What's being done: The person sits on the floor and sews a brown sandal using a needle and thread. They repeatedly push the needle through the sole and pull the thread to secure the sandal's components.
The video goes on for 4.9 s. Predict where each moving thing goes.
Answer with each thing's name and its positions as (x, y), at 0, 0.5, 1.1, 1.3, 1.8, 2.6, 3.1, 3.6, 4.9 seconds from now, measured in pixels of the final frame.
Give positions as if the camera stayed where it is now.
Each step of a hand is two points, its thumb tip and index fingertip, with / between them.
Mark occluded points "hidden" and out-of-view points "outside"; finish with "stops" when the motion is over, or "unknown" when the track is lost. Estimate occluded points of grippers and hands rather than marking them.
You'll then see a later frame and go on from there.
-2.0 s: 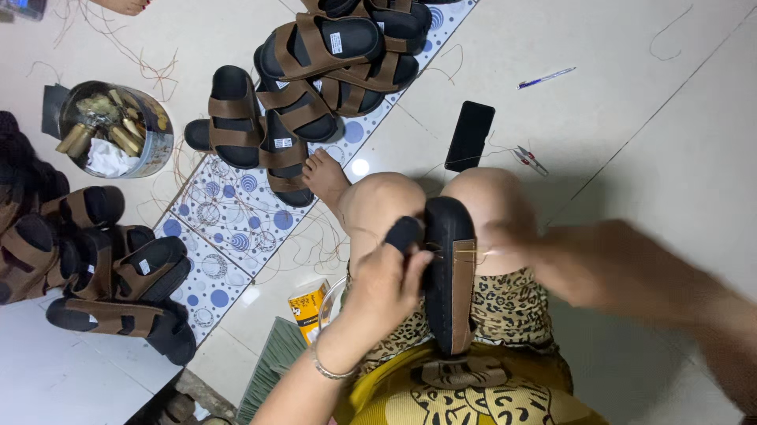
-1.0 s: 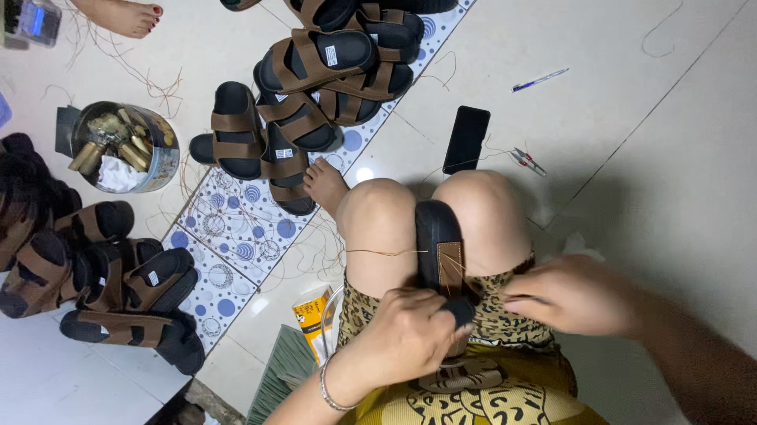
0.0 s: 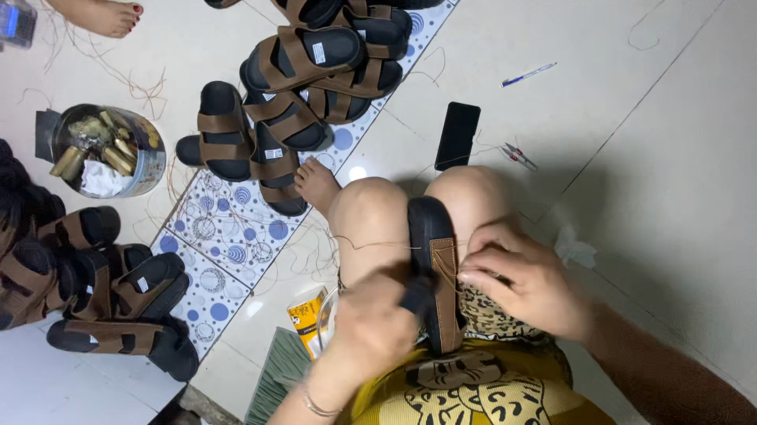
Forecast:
wooden-handled sewing awl: (502, 279) (495, 278) (504, 268) (479, 276) (643, 158) (486, 235) (493, 240) (484, 237) (456, 238)
brown sewing thread: (447, 264) (445, 265) (444, 268) (394, 245) (455, 253) (410, 230) (401, 240) (396, 254) (407, 240)
left hand: (412, 299)/(411, 301) (469, 313)/(433, 325) (460, 354)/(415, 352) (450, 351)/(430, 342) (411, 300)/(416, 310) (328, 107)/(346, 119) (407, 253)/(376, 261) (424, 270)/(398, 250) (425, 256)/(421, 255)
right hand: (461, 280)/(468, 267) (461, 281)/(463, 273) (473, 277)/(469, 275) (442, 283)/(423, 271) (618, 145)/(619, 134) (458, 230)/(453, 253) (492, 261)/(456, 232) (512, 250)/(448, 237) (467, 249)/(449, 224)

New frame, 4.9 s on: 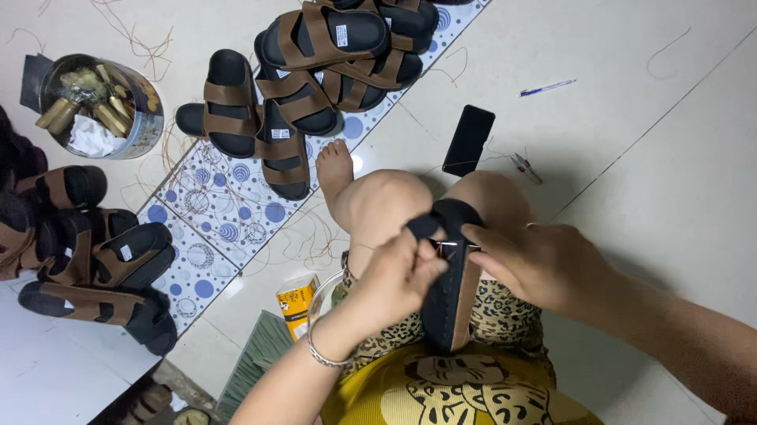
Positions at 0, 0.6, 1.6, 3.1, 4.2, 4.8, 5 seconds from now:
brown sandal with black sole: (452, 277) (454, 256) (448, 264) (448, 264) (448, 278) stops
wooden-handled sewing awl: (475, 247) (530, 244) (517, 292) (523, 276) (506, 267) (503, 258) (502, 261)
brown sewing thread: (426, 243) (423, 240) (465, 261) (436, 225) (391, 226) (360, 217) (360, 217)
left hand: (443, 261)/(438, 259) (462, 300)/(463, 313) (486, 347)/(473, 348) (405, 104)/(420, 98) (438, 285)/(404, 280) (446, 282)/(430, 237) (448, 280)/(411, 256)
right hand: (485, 259)/(471, 232) (500, 257)/(492, 259) (474, 304)/(475, 275) (479, 271)/(473, 267) (499, 284)/(468, 257) (502, 279)/(463, 249) (501, 276)/(464, 250)

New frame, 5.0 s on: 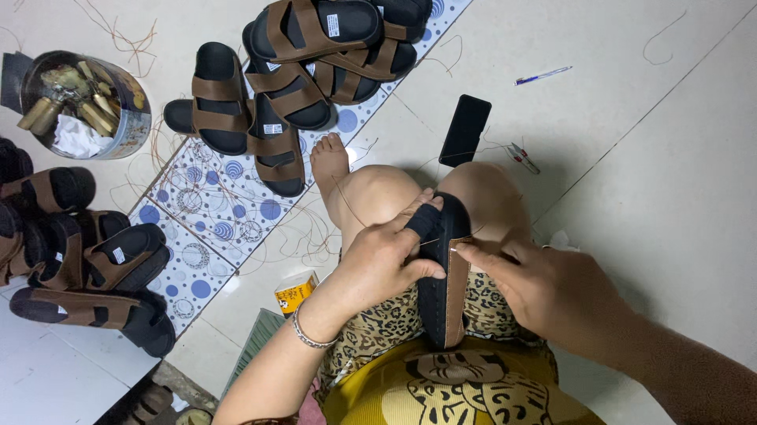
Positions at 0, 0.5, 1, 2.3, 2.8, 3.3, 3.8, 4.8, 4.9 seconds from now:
wooden-handled sewing awl: (502, 255) (466, 247) (486, 251) (530, 249) (491, 254) (532, 254) (548, 260) (518, 245) (543, 239)
brown sewing thread: (355, 213) (355, 213) (421, 247) (487, 223) (495, 214) (459, 253) (482, 256) (447, 242) (441, 236)
left hand: (447, 276)/(409, 253) (457, 272)/(419, 249) (418, 277)/(417, 278) (461, 258)/(440, 269) (439, 238)/(440, 236) (437, 292)/(395, 308) (410, 175)/(439, 166) (344, 86)/(358, 100) (323, 104)/(337, 124)
right hand: (501, 270)/(463, 245) (482, 253)/(459, 244) (473, 257)/(459, 227) (494, 252)/(493, 266) (496, 247)/(483, 232) (492, 248)/(484, 228) (522, 274)/(519, 277) (486, 242)/(489, 255) (519, 234)/(503, 241)

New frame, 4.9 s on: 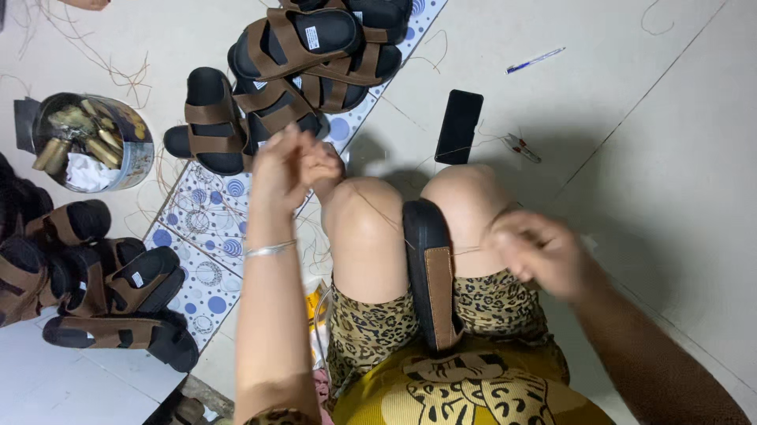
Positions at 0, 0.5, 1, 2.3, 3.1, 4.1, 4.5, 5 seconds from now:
brown sandal with black sole: (432, 275) (432, 275) (432, 275) (427, 338) (433, 313) (433, 316) (435, 324) (428, 322)
wooden-handled sewing awl: (529, 241) (553, 196) (540, 163) (532, 306) (478, 297) (472, 290) (472, 289) (484, 291)
brown sewing thread: (426, 246) (468, 267) (468, 267) (468, 267) (423, 236) (453, 225) (444, 231) (392, 257)
red-handled thread snips: (523, 148) (523, 148) (512, 145) (534, 286) (453, 302) (451, 294) (455, 296) (460, 296)
left hand: (297, 124)/(313, 143) (365, 288)/(326, 255) (366, 253)/(361, 241) (448, 317)/(414, 286) (427, 269)/(408, 245) (425, 264)/(411, 263) (438, 267)/(417, 267) (392, 266)/(394, 263)
right hand: (504, 237)/(489, 246) (541, 164)/(536, 163) (514, 162)/(524, 146) (556, 259)/(515, 253) (438, 290)/(448, 267) (436, 282)/(445, 263) (439, 284)/(446, 263) (449, 285)/(457, 257)

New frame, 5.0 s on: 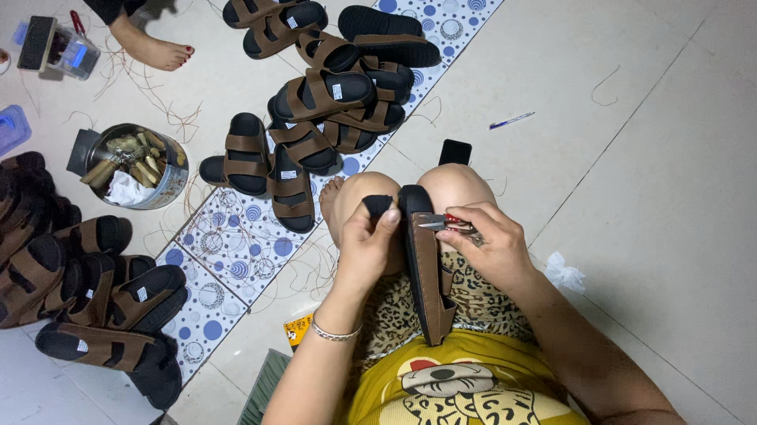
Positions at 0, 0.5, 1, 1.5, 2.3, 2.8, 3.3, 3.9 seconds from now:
brown sandal with black sole: (426, 267) (430, 269) (424, 265) (425, 264) (425, 262) (429, 263) (427, 265) (382, 213)
wooden-handled sewing awl: (473, 235) (471, 232) (469, 230) (476, 223) (466, 231) (510, 213) (544, 273) (546, 287)
brown sewing thread: (396, 207) (418, 194) (370, 242) (354, 230) (388, 221) (374, 225) hidden hidden
red-handled thread snips: (452, 224) (444, 225) (447, 219) (453, 211) (442, 223) (499, 237) (536, 247) (535, 251)
left hand: (396, 210)/(397, 211) (420, 213)/(421, 217) (404, 250)/(391, 265) (416, 232)/(394, 248) (362, 224)/(374, 235) (350, 218)/(368, 238) (445, 193)/(409, 195) (359, 251)/(318, 222)
right hand: (443, 230)/(449, 207) (436, 234)/(439, 214) (437, 229)/(442, 211) (446, 214)/(450, 202) (441, 228)/(445, 209) (445, 218)/(451, 215) (536, 235)/(530, 243) (536, 254)/(537, 258)

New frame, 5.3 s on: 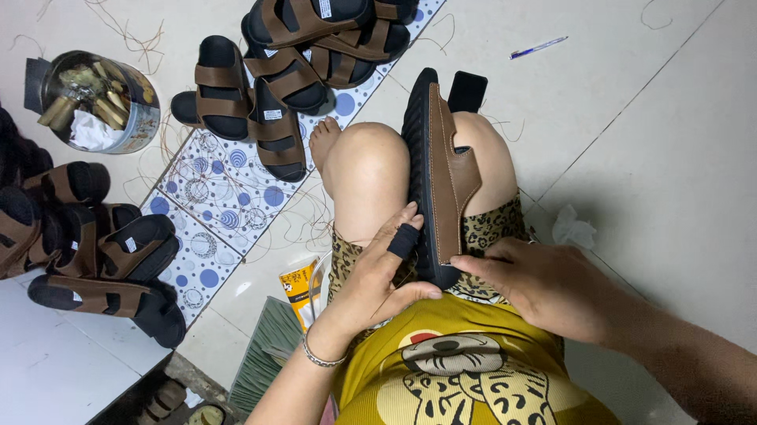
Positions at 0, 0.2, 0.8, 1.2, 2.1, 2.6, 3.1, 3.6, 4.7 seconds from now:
wooden-handled sewing awl: (492, 259) (496, 259) (495, 258) (458, 254) (483, 267) (483, 267) (483, 267) (475, 254) (595, 292)
brown sewing thread: hidden hidden hidden hidden hidden (417, 299) (459, 285) (396, 248) (418, 255)
left hand: (439, 295)/(421, 219) (444, 293)/(422, 219) (451, 286)/(427, 217) (453, 275)/(431, 213) (326, 404)/(357, 402) (390, 334)/(382, 214) (399, 380)/(400, 365) (359, 254)/(368, 247) (355, 250)/(355, 240)
right hand: (509, 284)/(459, 258) (506, 282)/(461, 260) (502, 276)/(463, 256) (478, 263)/(454, 248) (417, 323)/(396, 275) (479, 296)/(464, 294) (521, 208)/(490, 215) (460, 268)/(452, 228) (590, 245)/(596, 271)

